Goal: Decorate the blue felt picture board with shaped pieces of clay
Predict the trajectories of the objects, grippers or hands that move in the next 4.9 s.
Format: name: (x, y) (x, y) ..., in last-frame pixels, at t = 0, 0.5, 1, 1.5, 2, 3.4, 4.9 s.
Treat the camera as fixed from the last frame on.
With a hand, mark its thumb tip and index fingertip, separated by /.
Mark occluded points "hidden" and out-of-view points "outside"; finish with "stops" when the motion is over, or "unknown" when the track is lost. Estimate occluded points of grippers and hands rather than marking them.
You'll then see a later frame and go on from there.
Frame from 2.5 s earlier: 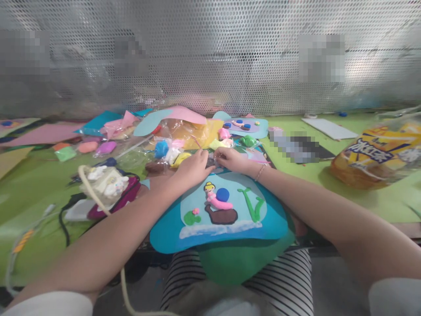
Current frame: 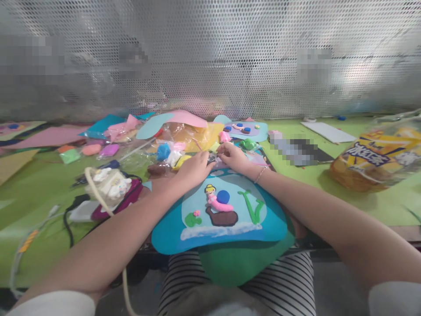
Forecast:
left hand: (214, 163)/(208, 161) (210, 165)/(204, 161) (211, 165)/(206, 159) (217, 164)/(210, 158) (215, 155)/(210, 149) (215, 158)/(210, 141) (212, 154)/(206, 139)
right hand: (221, 157)/(218, 155) (222, 154)/(216, 153) (217, 159)/(216, 159) (214, 160)/(210, 156) (210, 159)/(208, 156) (213, 162)/(205, 157) (213, 157)/(206, 161)

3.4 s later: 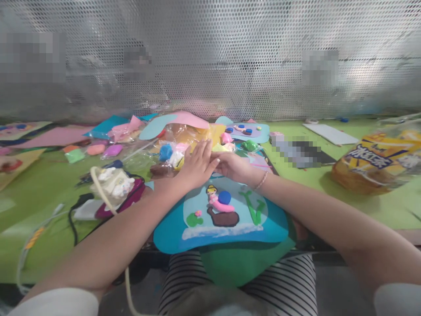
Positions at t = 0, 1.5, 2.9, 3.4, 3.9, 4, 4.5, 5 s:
left hand: (217, 159)/(212, 142) (214, 155)/(208, 140) (220, 170)/(218, 159) (220, 170)/(219, 160) (218, 159)/(213, 145) (218, 160)/(214, 145) (221, 164)/(218, 147) (221, 165)/(219, 146)
right hand: (214, 163)/(207, 158) (215, 158)/(208, 161) (210, 160)/(202, 165) (211, 159)/(203, 165) (218, 148)/(200, 158) (219, 147)/(201, 157) stops

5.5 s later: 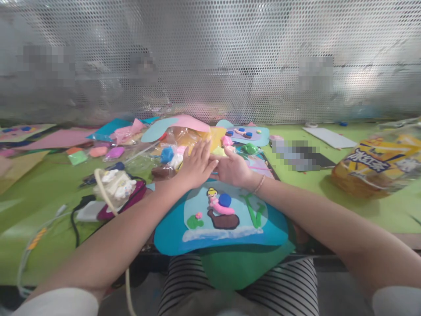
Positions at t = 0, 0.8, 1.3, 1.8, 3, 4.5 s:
left hand: (217, 163)/(213, 145) (221, 167)/(218, 147) (216, 163)/(211, 143) (219, 166)/(215, 146) (217, 163)/(213, 145) (216, 160)/(213, 159)
right hand: (221, 148)/(202, 157) (223, 148)/(202, 156) (223, 146)/(202, 155) (222, 148)/(202, 156) (223, 147)/(203, 156) (212, 160)/(214, 160)

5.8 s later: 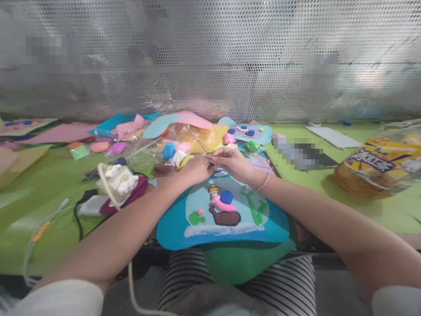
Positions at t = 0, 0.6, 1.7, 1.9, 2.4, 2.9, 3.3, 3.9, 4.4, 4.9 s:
small piece of black clay: (212, 162) (211, 165) (217, 177) (234, 189) (254, 199) (253, 213) stops
right hand: (212, 161)/(214, 157) (211, 167)/(211, 161) (218, 186)/(211, 182) (238, 190)/(232, 186) (261, 203)/(252, 195) (255, 216)/(246, 214) stops

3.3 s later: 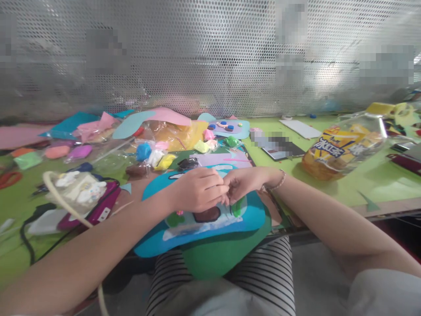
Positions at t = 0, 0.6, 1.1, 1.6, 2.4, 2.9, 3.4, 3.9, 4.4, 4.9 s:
left hand: (223, 199)/(226, 194) (227, 213)/(216, 213) (230, 219)/(219, 216) (229, 219)/(217, 216) (229, 219)/(216, 216) (228, 218)/(214, 215) (228, 215)/(214, 212) (227, 210)/(216, 207) stops
right hand: (233, 208)/(226, 206) (232, 208)/(225, 207) (232, 207)/(224, 208) (232, 208)/(225, 208) (231, 205)/(223, 208) (231, 205)/(223, 207) (223, 192)/(219, 194) stops

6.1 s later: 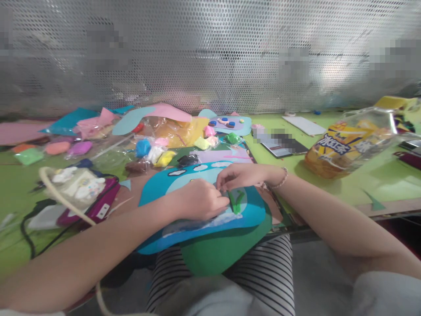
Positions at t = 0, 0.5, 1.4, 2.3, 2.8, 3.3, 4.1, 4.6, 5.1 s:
left hand: (223, 205)/(215, 206) (223, 206)/(214, 207) (226, 212)/(214, 214) (228, 215)/(218, 215) (229, 213)/(230, 209) unknown

